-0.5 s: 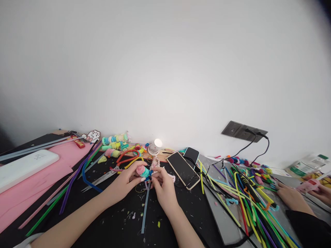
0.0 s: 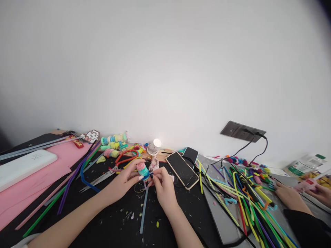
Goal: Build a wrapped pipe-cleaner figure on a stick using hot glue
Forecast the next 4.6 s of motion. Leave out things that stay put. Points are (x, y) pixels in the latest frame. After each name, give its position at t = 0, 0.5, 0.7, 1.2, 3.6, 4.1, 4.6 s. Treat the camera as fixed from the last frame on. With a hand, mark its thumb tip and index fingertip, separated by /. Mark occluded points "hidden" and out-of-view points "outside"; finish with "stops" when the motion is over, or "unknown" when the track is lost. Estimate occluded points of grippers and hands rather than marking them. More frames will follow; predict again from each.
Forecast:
pink, green and blue wrapped pipe-cleaner figure: (144, 171) (143, 170) (144, 171) (146, 169) (138, 160) stops
pale pink hot glue gun: (155, 165) (155, 165) (155, 165) (155, 165) hidden hidden (165, 166)
left hand: (143, 174)/(145, 162) (144, 176)/(147, 161) (144, 176)/(148, 161) (145, 175)/(149, 159) (137, 165)/(137, 154) stops

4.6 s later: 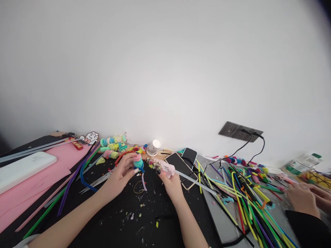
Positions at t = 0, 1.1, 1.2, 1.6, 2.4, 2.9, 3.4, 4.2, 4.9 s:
pink, green and blue wrapped pipe-cleaner figure: (139, 163) (144, 171) (144, 171) (145, 173) (143, 175) (143, 176) (143, 176) (142, 176) (140, 171)
pale pink hot glue gun: (164, 167) (151, 167) (151, 167) (151, 167) (151, 167) (151, 167) (151, 167) (151, 167) (152, 172)
left hand: (137, 166)/(138, 155) (142, 176)/(145, 163) (143, 176)/(145, 163) (144, 178)/(145, 162) (141, 180)/(145, 162) (143, 183)/(145, 165) (144, 183)/(146, 165) (144, 183)/(145, 165) (143, 178)/(144, 164)
right hand: (160, 170)/(158, 164) (153, 176)/(152, 179) (153, 176)/(153, 178) (152, 176)/(154, 176) (147, 181)/(151, 173) (146, 182)/(150, 172) (146, 184)/(149, 170) (143, 186)/(149, 170) (161, 175)/(159, 167)

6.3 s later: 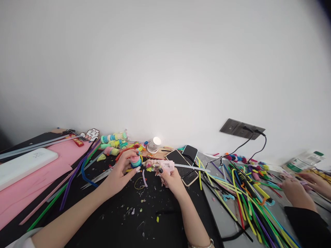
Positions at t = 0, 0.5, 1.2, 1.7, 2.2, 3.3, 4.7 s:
pink, green and blue wrapped pipe-cleaner figure: (136, 161) (136, 162) (135, 162) (135, 161) (141, 169) stops
pale pink hot glue gun: (162, 165) (161, 166) (157, 167) (153, 168) (153, 165) stops
left hand: (136, 166)/(137, 157) (136, 167)/(137, 158) (138, 167)/(137, 158) (137, 164)/(133, 155) (143, 171)/(138, 162) (144, 170)/(140, 168) (142, 174)/(138, 173)

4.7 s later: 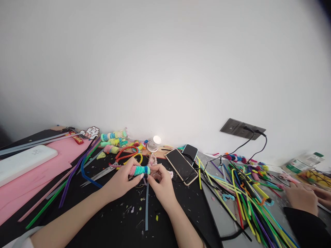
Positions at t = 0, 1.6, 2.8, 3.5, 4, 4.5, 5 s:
right hand: (148, 176)/(149, 170) (150, 173)/(148, 167) (151, 172)/(155, 182) stops

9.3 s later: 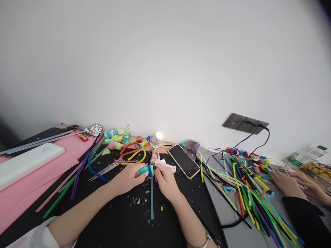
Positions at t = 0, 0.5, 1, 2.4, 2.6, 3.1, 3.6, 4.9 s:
right hand: (155, 167)/(157, 178) (155, 167)/(158, 178) (152, 175)/(158, 179) stops

